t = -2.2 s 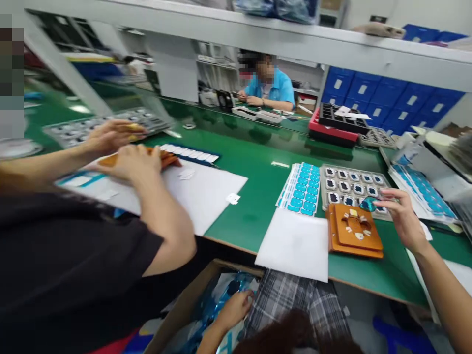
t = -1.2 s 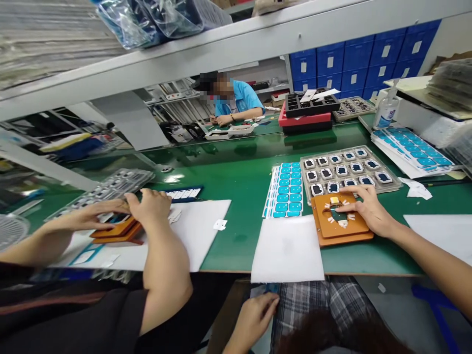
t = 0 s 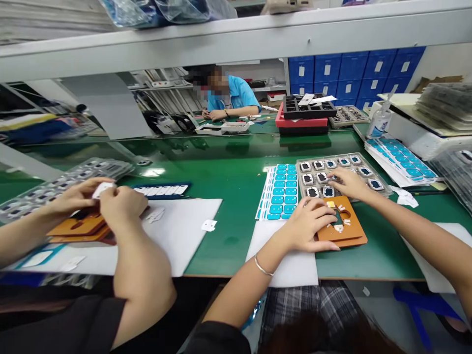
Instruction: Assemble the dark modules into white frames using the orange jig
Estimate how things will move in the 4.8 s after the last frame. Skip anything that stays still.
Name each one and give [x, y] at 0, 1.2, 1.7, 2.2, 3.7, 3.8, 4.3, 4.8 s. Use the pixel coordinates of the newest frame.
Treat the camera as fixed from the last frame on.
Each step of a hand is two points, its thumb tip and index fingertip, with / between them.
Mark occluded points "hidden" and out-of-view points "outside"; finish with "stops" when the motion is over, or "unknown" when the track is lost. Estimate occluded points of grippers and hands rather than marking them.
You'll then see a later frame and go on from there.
white square frame: [322, 177] [339, 207] [338, 209] [338, 207] [333, 214] [334, 215] [340, 214] [345, 212]
blue adhesive film: [337, 218] [336, 218] hidden hidden [333, 215] [334, 216] [338, 216] [346, 212]
left hand: [341, 252]/[338, 223] [329, 237]/[338, 220] unknown
right hand: [326, 184]/[326, 181] [347, 215]/[339, 210] [345, 217]/[339, 208] [341, 215]/[336, 205] [341, 222]/[335, 214] [340, 222]/[334, 214] [339, 225]/[339, 202] [346, 226]/[340, 199]

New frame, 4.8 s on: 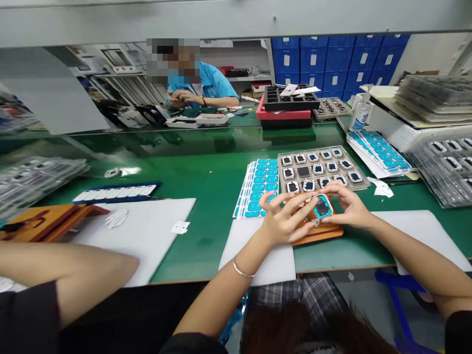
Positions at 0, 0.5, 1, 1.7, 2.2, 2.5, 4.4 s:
white square frame: [322, 206] [317, 208] [332, 196] [319, 170] [303, 171] stops
blue adhesive film: [322, 206] [317, 208] [332, 196] [318, 169] hidden hidden hidden
left hand: [312, 220]/[318, 201] [315, 221]/[316, 216] [300, 208]/[314, 194] [273, 194]/[265, 186] [279, 201]/[269, 194] [279, 205]/[270, 196] [279, 208]/[267, 198]
right hand: [322, 221]/[318, 193] [318, 223]/[316, 199] [342, 203]/[324, 190] [317, 176]/[316, 161] [316, 165]/[312, 160] [302, 173]/[296, 167] unknown

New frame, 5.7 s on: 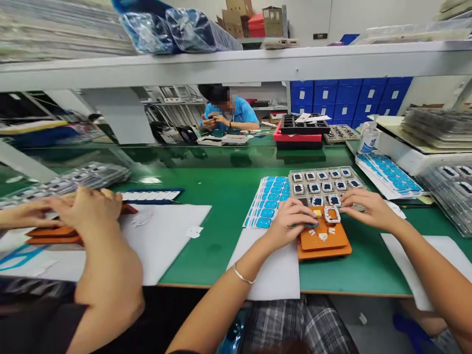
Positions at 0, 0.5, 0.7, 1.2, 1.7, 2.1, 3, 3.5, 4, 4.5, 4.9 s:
white square frame: [332, 214] [332, 211] [332, 212] [331, 212] [329, 213] [320, 221] [324, 219] [332, 207] [335, 213] [331, 212] [328, 181]
blue adhesive film: [311, 224] [319, 226] [321, 227] [323, 226] [322, 225] [320, 221] [327, 213] [332, 207] [334, 213] [330, 213] [328, 181]
left hand: [306, 217]/[314, 220] [311, 226]/[322, 224] [311, 224]/[322, 226] [309, 227]/[324, 229] [315, 225]/[319, 223] [322, 229]/[315, 212] [325, 239]/[324, 210] [319, 233]/[325, 221] [275, 213]/[269, 211] [276, 222]/[271, 216] [282, 224]/[275, 214]
right hand: [343, 205]/[343, 207] [337, 218]/[336, 212] [337, 218]/[335, 212] [337, 218]/[336, 214] [334, 221]/[332, 215] [325, 228]/[320, 219] [326, 229]/[323, 211] [336, 214]/[329, 199] [332, 220]/[332, 204] [332, 218]/[331, 204] [328, 188]/[332, 174]

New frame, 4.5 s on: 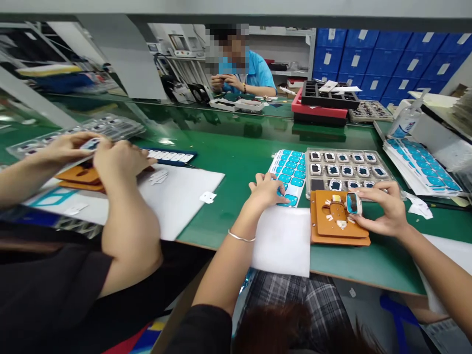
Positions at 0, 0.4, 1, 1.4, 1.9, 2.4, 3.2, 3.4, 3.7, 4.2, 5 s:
white square frame: [353, 204] [355, 168] [318, 185] stops
white square frame: [316, 169] [316, 169] [316, 169] [327, 161] [350, 210] [351, 212] [353, 205] [354, 205] [353, 205] [353, 205] [339, 211]
blue adhesive film: [351, 204] [354, 168] hidden hidden hidden hidden hidden hidden hidden hidden hidden
blue adhesive film: hidden hidden hidden hidden [290, 201] [289, 203] [331, 210] [333, 215] [335, 213] [338, 215] [338, 212]
left hand: [287, 202]/[282, 196] [293, 205]/[286, 194] [294, 205]/[288, 193] [296, 208]/[290, 196] [290, 208]/[285, 196] [287, 204]/[285, 198] [335, 213]/[341, 208] [327, 207]/[338, 209] [322, 205]/[338, 206] [326, 212]/[341, 209] [337, 225]/[335, 200]
right hand: [351, 209]/[354, 194] [353, 176]/[360, 160] [315, 175]/[312, 169] [326, 165]/[324, 161] [362, 220]/[358, 215] [358, 221]/[353, 213] [358, 214]/[355, 207] [358, 214]/[354, 207] [358, 214]/[353, 207] [359, 213]/[353, 207] [345, 218]/[340, 212]

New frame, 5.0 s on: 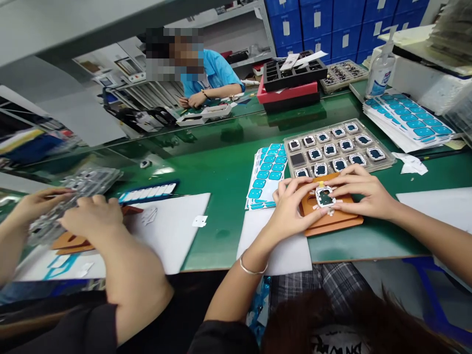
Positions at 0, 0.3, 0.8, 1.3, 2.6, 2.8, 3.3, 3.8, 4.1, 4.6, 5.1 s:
white square frame: [325, 197] [325, 196] [325, 197] [339, 189] [346, 187] [344, 186] [348, 188] [361, 163] [360, 156] [396, 126] [347, 136]
blue adhesive film: [325, 198] [324, 198] [325, 198] [339, 189] [346, 186] [345, 185] [349, 187] [361, 161] [361, 155] [398, 124] [349, 135]
blue adhesive film: hidden hidden hidden hidden hidden hidden hidden [285, 186] [320, 200] [328, 198] [327, 197]
left hand: [327, 211]/[320, 186] [325, 209]/[319, 187] [329, 209]/[321, 186] [339, 230]/[336, 185] [272, 194]/[254, 192] [273, 195]/[253, 191] [273, 193]/[256, 189] [296, 180]/[296, 182] [316, 199]/[329, 198] [326, 214]/[333, 195] [326, 221]/[326, 203]
right hand: [332, 204]/[327, 198] [332, 203]/[326, 198] [331, 204]/[329, 198] [338, 204]/[332, 173] [353, 196]/[336, 175] [353, 196]/[337, 176] [353, 195]/[339, 175] [362, 174]/[353, 154] [365, 165]/[355, 148] [394, 138]/[388, 128] [349, 147]/[346, 137]

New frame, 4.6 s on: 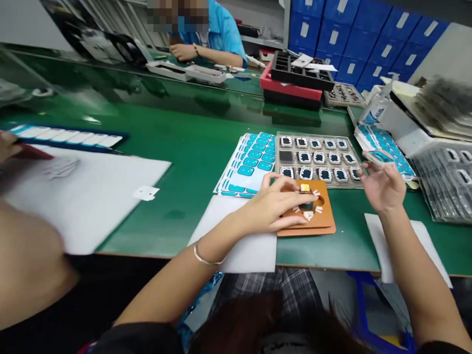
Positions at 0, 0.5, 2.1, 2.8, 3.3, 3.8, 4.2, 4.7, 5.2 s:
white square frame: [378, 157] [337, 153] [282, 157] stops
white square frame: [301, 143] [301, 143] [301, 143] [309, 176] [316, 200] [316, 202] [304, 203] stops
blue adhesive film: [379, 156] [338, 152] hidden hidden hidden hidden hidden hidden hidden
left hand: [302, 220]/[312, 203] [301, 227]/[302, 210] [303, 227]/[311, 210] [303, 240]/[308, 211] [302, 243]/[309, 210] [301, 240]/[306, 211] [305, 216]/[299, 189] [304, 217]/[300, 192] [303, 217]/[297, 198]
right hand: [374, 166]/[371, 157] [336, 163]/[335, 154] unknown

